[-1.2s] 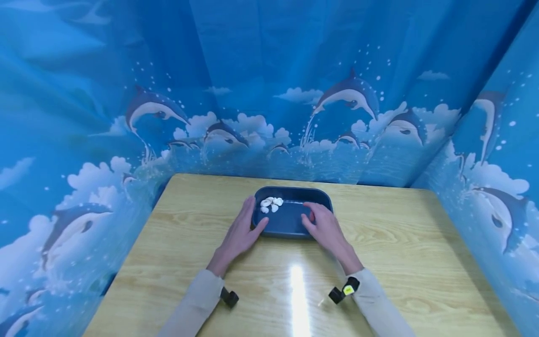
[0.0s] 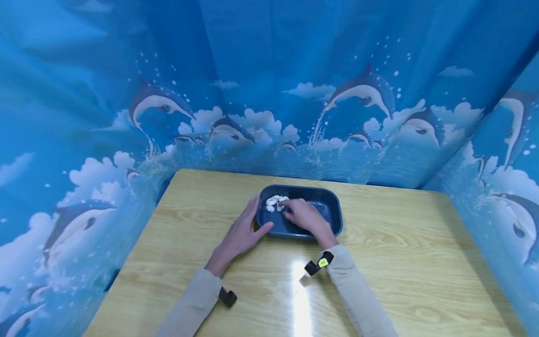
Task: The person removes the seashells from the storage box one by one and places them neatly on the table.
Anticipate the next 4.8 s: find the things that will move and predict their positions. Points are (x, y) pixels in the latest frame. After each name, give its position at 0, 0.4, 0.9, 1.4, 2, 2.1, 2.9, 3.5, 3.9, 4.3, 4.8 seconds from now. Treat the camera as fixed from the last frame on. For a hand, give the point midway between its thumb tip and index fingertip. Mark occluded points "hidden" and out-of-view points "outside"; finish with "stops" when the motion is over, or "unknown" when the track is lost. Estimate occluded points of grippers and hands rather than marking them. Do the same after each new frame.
small white seashell: (280, 208) (280, 208) (285, 212) (289, 213) stops
right hand: (279, 208) (281, 208) (285, 210) (288, 213) stops

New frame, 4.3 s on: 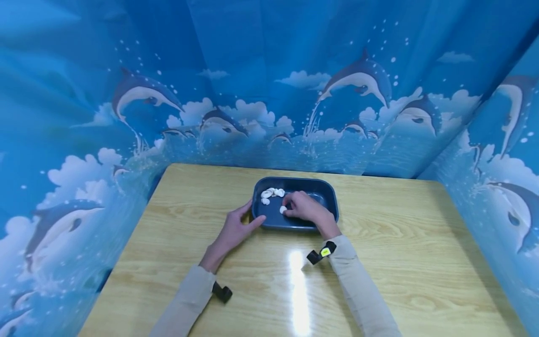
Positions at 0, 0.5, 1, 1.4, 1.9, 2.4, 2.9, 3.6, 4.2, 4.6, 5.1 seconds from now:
small white seashell: (283, 210) (285, 210) (285, 209) (285, 212) (288, 214) (274, 238) (265, 248) stops
right hand: (281, 211) (283, 211) (284, 210) (283, 213) (287, 215) (273, 240) (264, 250) stops

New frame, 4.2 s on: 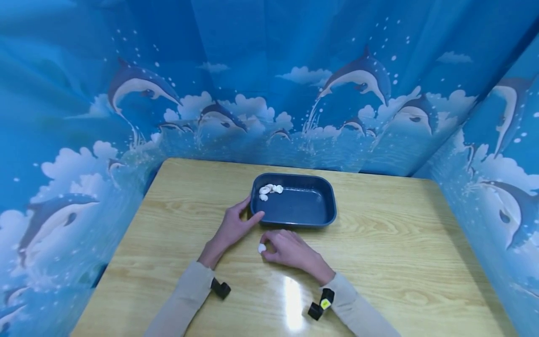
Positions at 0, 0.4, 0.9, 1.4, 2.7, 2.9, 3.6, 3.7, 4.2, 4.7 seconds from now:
small white seashell: (264, 198) (264, 198) (264, 198) (264, 198) (264, 198) (264, 198) (264, 197) (263, 198) (265, 206) (273, 208)
right hand: (260, 250) (259, 250) (260, 249) (262, 243) (273, 204) (270, 199) (263, 200) (263, 200) (265, 206) (273, 209)

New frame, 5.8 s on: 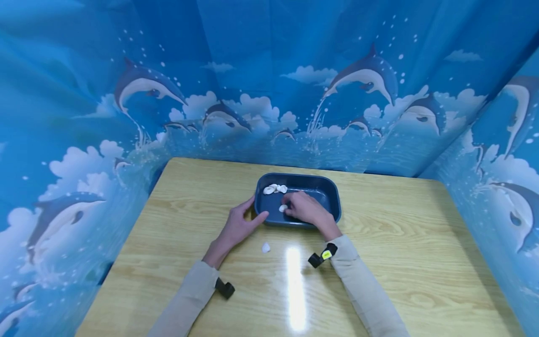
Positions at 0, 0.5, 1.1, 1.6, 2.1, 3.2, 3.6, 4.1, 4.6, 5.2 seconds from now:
small white seashell: (283, 208) (284, 208) (284, 208) (285, 209) (286, 207) (285, 224) (281, 244) (279, 248) stops
right hand: (281, 208) (282, 208) (283, 209) (284, 210) (286, 209) (285, 226) (282, 246) (278, 250) (278, 251) (278, 245)

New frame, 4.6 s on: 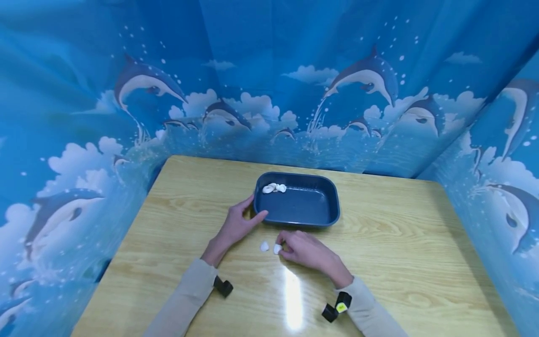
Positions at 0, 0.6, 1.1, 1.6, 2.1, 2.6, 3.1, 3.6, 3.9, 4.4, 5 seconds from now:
right hand: (277, 250) (278, 244) (284, 217) (288, 206) (280, 191) (273, 189) (274, 191) (279, 191) (276, 191) (275, 195) (279, 197)

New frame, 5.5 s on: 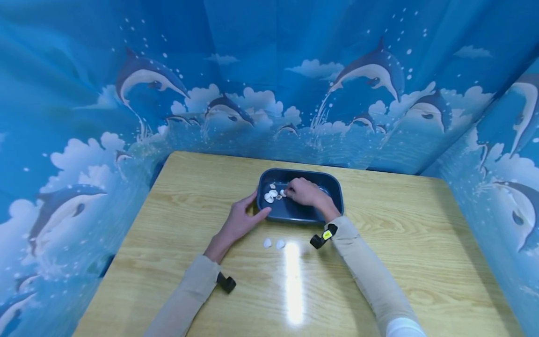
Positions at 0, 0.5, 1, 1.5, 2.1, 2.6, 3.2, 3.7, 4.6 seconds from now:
small white seashell: (283, 193) (283, 194) (286, 198) (286, 201) (288, 202) (293, 199) (295, 205) (294, 217) (292, 237)
right hand: (286, 196) (282, 191) (284, 197) (285, 201) (287, 202) (294, 199) (296, 206) (295, 219) (294, 240)

